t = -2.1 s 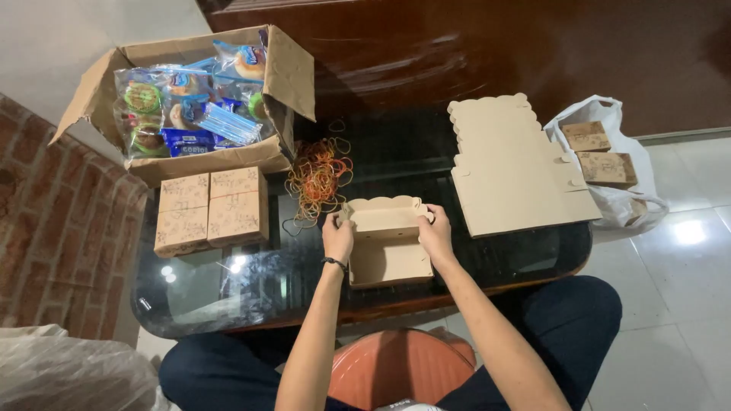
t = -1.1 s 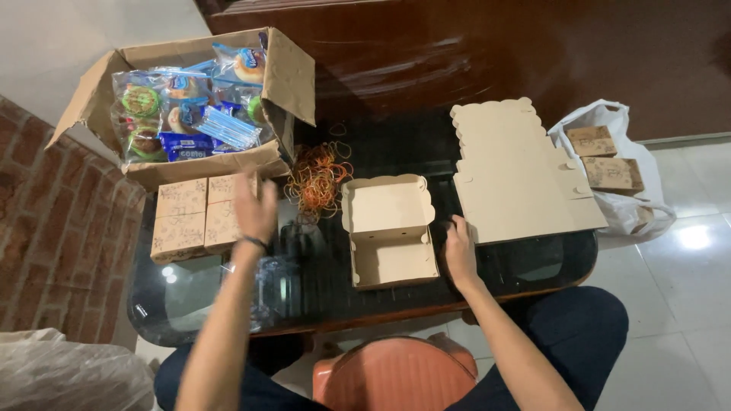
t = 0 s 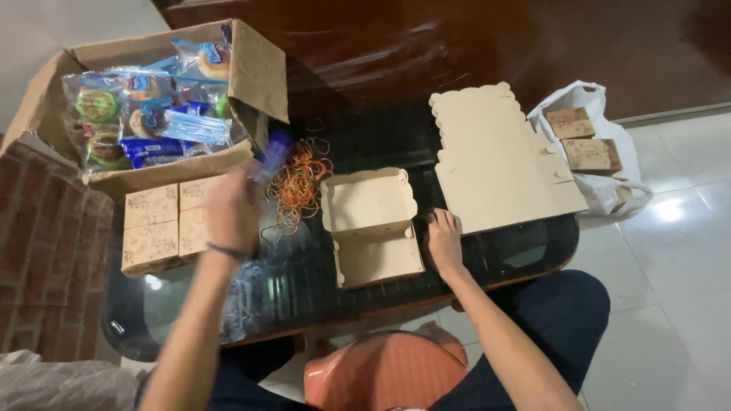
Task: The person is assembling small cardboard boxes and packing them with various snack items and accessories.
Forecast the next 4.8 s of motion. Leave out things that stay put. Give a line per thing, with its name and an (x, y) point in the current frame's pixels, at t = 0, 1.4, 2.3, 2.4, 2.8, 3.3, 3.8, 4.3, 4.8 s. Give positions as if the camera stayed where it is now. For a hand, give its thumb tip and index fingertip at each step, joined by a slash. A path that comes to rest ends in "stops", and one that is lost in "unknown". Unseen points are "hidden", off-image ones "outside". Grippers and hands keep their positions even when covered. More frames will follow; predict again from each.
blue cookie packet: (272, 158) (398, 261) (404, 249) stops
wrapped green pastry: (223, 105) (223, 105) (223, 105) (223, 105) (223, 105) (223, 105) (223, 105) (223, 105) (203, 89)
left hand: (253, 185)/(255, 174) (394, 257)/(385, 260) (402, 250)/(396, 250) (404, 251)/(397, 248) (393, 250)/(388, 240) (407, 251)/(397, 240) (231, 122)/(234, 111) (234, 127)/(236, 115) (241, 126)/(239, 113)
right hand: (432, 223)/(427, 216) (431, 221)/(423, 216) (420, 228)/(420, 232) (421, 229)/(419, 231) (424, 230)/(421, 223) (429, 228)/(422, 220) (426, 227)/(421, 219) stops

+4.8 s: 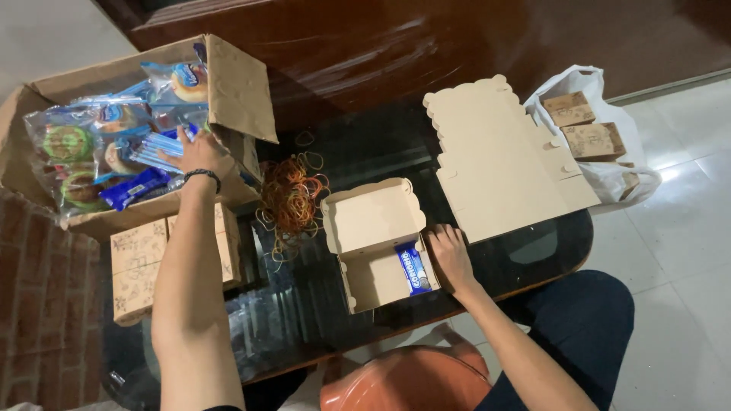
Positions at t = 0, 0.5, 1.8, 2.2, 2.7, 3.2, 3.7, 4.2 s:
wrapped green pastry: (179, 118) (153, 103) (371, 274) (368, 273) (367, 272) (369, 283) stops
left hand: (225, 154)/(222, 139) (160, 152)/(164, 146) (372, 294)/(363, 293) (415, 304)/(405, 280) (418, 305)/(392, 283) (199, 203)/(204, 197) (129, 188)/(106, 173) (226, 157)/(229, 154)

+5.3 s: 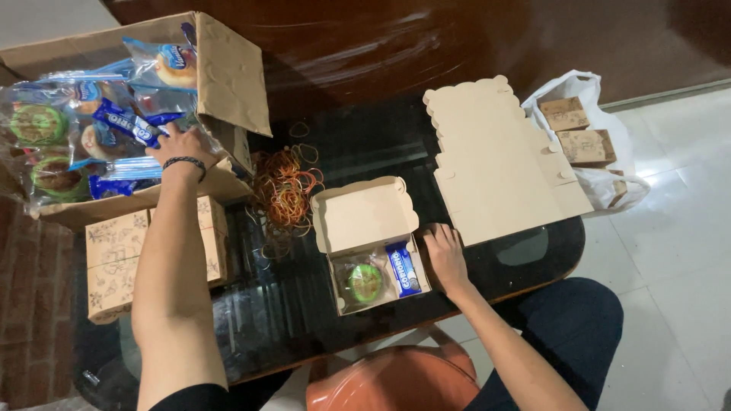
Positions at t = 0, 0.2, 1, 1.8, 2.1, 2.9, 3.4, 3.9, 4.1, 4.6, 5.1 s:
clear sealed water cup: hidden hidden hidden (112, 102) (237, 261) (399, 280) (399, 276) (408, 273) (407, 270) (409, 271) (405, 277)
blue cookie packet: (128, 123) (117, 109) (120, 117) stops
left hand: (224, 156)/(199, 131) (206, 140)/(198, 134) (211, 148)/(214, 146) (95, 104)/(30, 105) (250, 255)/(236, 236) (414, 285)/(376, 268) (418, 275)/(382, 268) (421, 270)/(380, 260) (413, 272)/(377, 257) (415, 272)/(391, 267) (342, 258)/(337, 258)

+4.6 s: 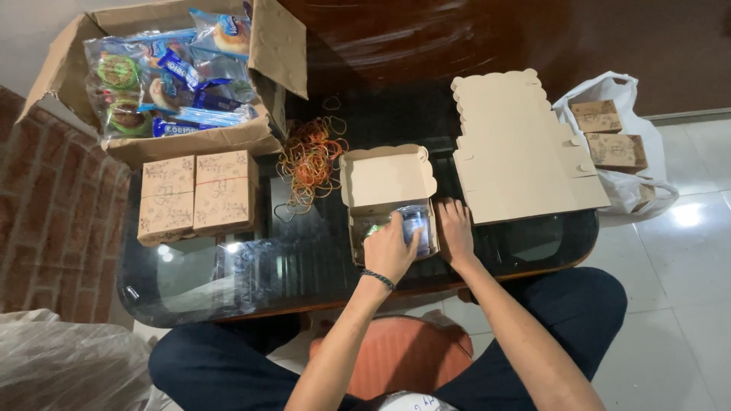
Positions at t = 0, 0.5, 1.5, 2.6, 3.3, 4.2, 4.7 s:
pack of wrapped blue straws: (212, 116) (212, 116) (231, 119) (322, 279) (382, 312) (380, 314) (373, 313)
left hand: (420, 231)/(399, 226) (354, 206)/(350, 205) (218, 124)/(224, 130) (317, 268)/(315, 261) (388, 309)/(375, 306) (385, 300)/(388, 304) (379, 298)/(377, 306)
right hand: (441, 217)/(435, 202) (442, 217)/(437, 204) (440, 216)/(434, 205) (454, 239)/(449, 231) (396, 307)/(397, 316) (392, 307)/(390, 305) (386, 303)/(386, 304)

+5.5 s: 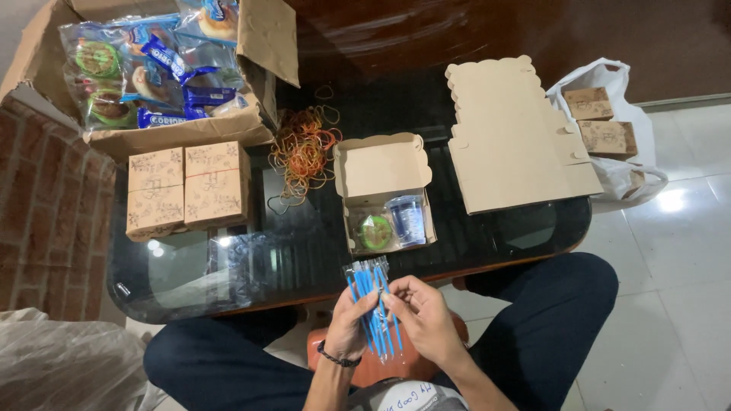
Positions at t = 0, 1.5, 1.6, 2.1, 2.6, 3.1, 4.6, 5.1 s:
pack of wrapped blue straws: (375, 306) (392, 293) (408, 288) (413, 298) (488, 287) (417, 283) (432, 293) (387, 231)
small strip of blue straws: hidden hidden hidden hidden (344, 317) (396, 321) (369, 277) hidden
left hand: (378, 291)/(380, 293) (364, 283)/(362, 306) (372, 283)/(374, 299) (391, 285)/(395, 281) (332, 293)/(334, 299) (393, 299)/(395, 297) (362, 281)/(367, 283) (222, 98)/(228, 85)
right hand: (385, 295)/(386, 300) (430, 276)/(422, 279) (451, 266)/(437, 268) (413, 283)/(415, 264) (470, 253)/(477, 252) (379, 286)/(377, 284) (397, 295)/(402, 277) (402, 203)/(392, 193)

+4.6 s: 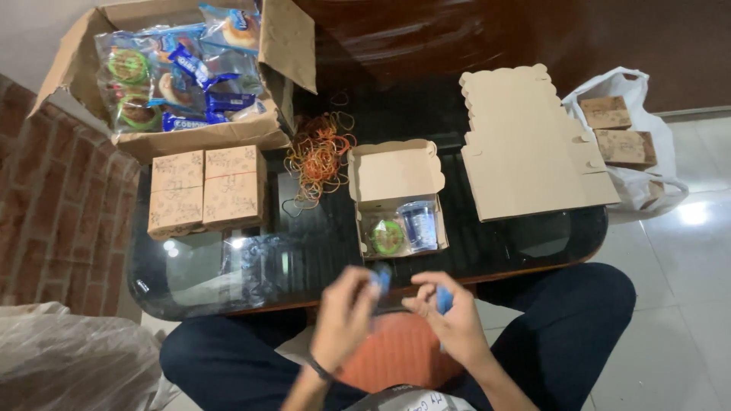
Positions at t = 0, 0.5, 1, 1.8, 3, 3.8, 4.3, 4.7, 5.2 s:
pack of wrapped blue straws: (443, 299) (399, 238) (366, 196) (244, 97) stops
blue cookie packet: (190, 65) (190, 65) (190, 65) (188, 52) (212, 66) stops
single wrapped blue straw: hidden hidden hidden hidden (189, 24) (393, 211) (399, 206) hidden hidden
left hand: (373, 286)/(378, 288) (242, 105)/(248, 93) (354, 237)/(359, 197) (205, 71)/(204, 70) (170, 19)/(167, 22) (396, 184)/(390, 173) (406, 204)/(404, 196) (406, 242)/(418, 236) (403, 237)/(410, 239)
right hand: (407, 301)/(412, 283) (414, 209)/(404, 199) (376, 171)/(357, 170) (466, 213)/(464, 208) (467, 213)/(463, 207) (479, 209)/(472, 206) (477, 209)/(470, 208) (471, 208)/(465, 206) (471, 209)/(464, 207)

